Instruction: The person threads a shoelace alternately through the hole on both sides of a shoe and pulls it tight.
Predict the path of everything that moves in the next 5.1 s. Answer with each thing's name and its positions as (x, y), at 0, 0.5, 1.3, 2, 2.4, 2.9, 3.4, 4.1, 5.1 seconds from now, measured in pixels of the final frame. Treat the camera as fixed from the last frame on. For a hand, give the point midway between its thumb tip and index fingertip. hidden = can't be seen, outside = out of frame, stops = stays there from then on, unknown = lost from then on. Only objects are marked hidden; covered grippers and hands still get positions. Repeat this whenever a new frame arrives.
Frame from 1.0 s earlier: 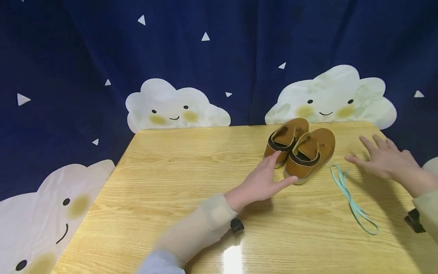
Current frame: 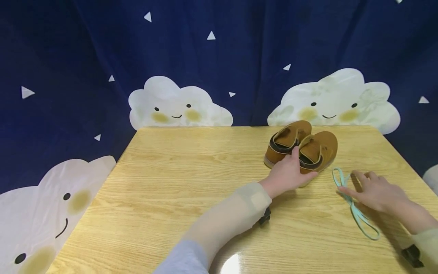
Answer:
tan leather shoe: (316, 155) (316, 155) (318, 155) (316, 164) (317, 166) (298, 154) (267, 146) (245, 161) (240, 184)
light blue shoelace: (353, 205) (353, 205) (357, 202) (360, 203) (361, 204) (363, 202) (362, 202) (359, 198) (358, 176)
left hand: (309, 159) (308, 157) (308, 161) (303, 166) (295, 167) (268, 159) (236, 152) (211, 167) (207, 182)
right hand: (350, 180) (348, 187) (352, 193) (355, 194) (356, 193) (356, 192) (355, 192) (354, 191) (353, 172)

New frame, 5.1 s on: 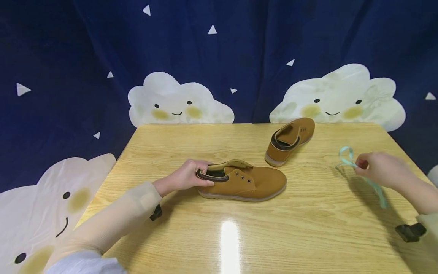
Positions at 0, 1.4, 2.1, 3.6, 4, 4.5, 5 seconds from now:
light blue shoelace: (363, 174) (357, 148) (326, 144) (289, 167) (292, 179) (292, 190) (283, 204)
left hand: (208, 180) (212, 170) (233, 139) (259, 159) (252, 156) (242, 145) (245, 147)
right hand: (358, 171) (357, 148) (325, 143) (289, 167) (296, 175) (305, 183) (300, 174)

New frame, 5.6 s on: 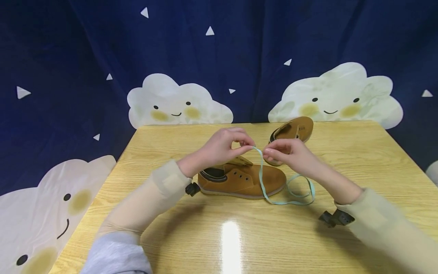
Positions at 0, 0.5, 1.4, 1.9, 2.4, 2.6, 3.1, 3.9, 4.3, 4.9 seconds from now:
light blue shoelace: (281, 202) (281, 204) (278, 212) (279, 214) stops
left hand: (255, 147) (254, 151) (239, 175) stops
right hand: (266, 153) (262, 158) (270, 169) (276, 173) (275, 182) (271, 187) (264, 189) (256, 188) (253, 187) (252, 182)

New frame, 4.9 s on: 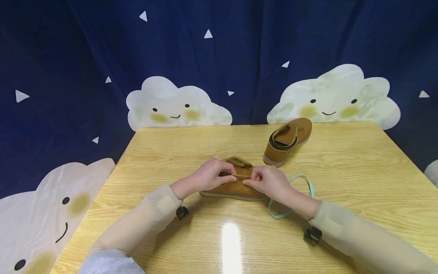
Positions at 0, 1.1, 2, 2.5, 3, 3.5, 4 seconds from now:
light blue shoelace: (281, 216) (280, 217) (280, 217) (278, 221) (271, 215) (268, 198) (255, 193)
right hand: (251, 183) (248, 180) (247, 176) (253, 167) (266, 154) (285, 139) (303, 127)

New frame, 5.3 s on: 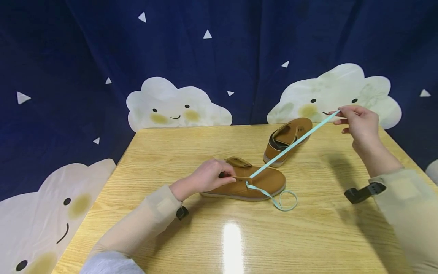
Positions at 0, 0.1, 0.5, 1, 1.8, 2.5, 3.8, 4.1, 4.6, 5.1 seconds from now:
light blue shoelace: (260, 170) (260, 170) (261, 169) (260, 168) (257, 170) (255, 172) (261, 187) stops
left hand: (238, 181) (237, 181) (237, 181) (237, 181) (237, 178) (241, 155) (239, 156) stops
right hand: (341, 107) (341, 107) (347, 104) (343, 104) (301, 116) (278, 141) (253, 170) (252, 168) (251, 162) (248, 163)

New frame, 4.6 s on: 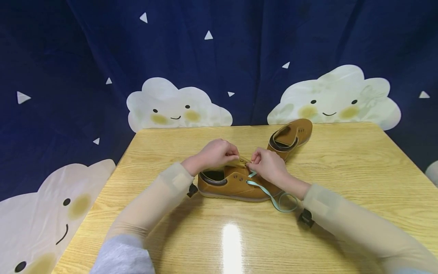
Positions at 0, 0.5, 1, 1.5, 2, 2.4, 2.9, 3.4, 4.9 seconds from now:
light blue shoelace: (261, 187) (261, 187) (261, 187) (259, 185) (257, 182) (256, 174) (256, 177) (254, 176) (247, 171)
right hand: (251, 163) (248, 164) (247, 165) (249, 162) (253, 146) (257, 135) (269, 117) (283, 102) (309, 90)

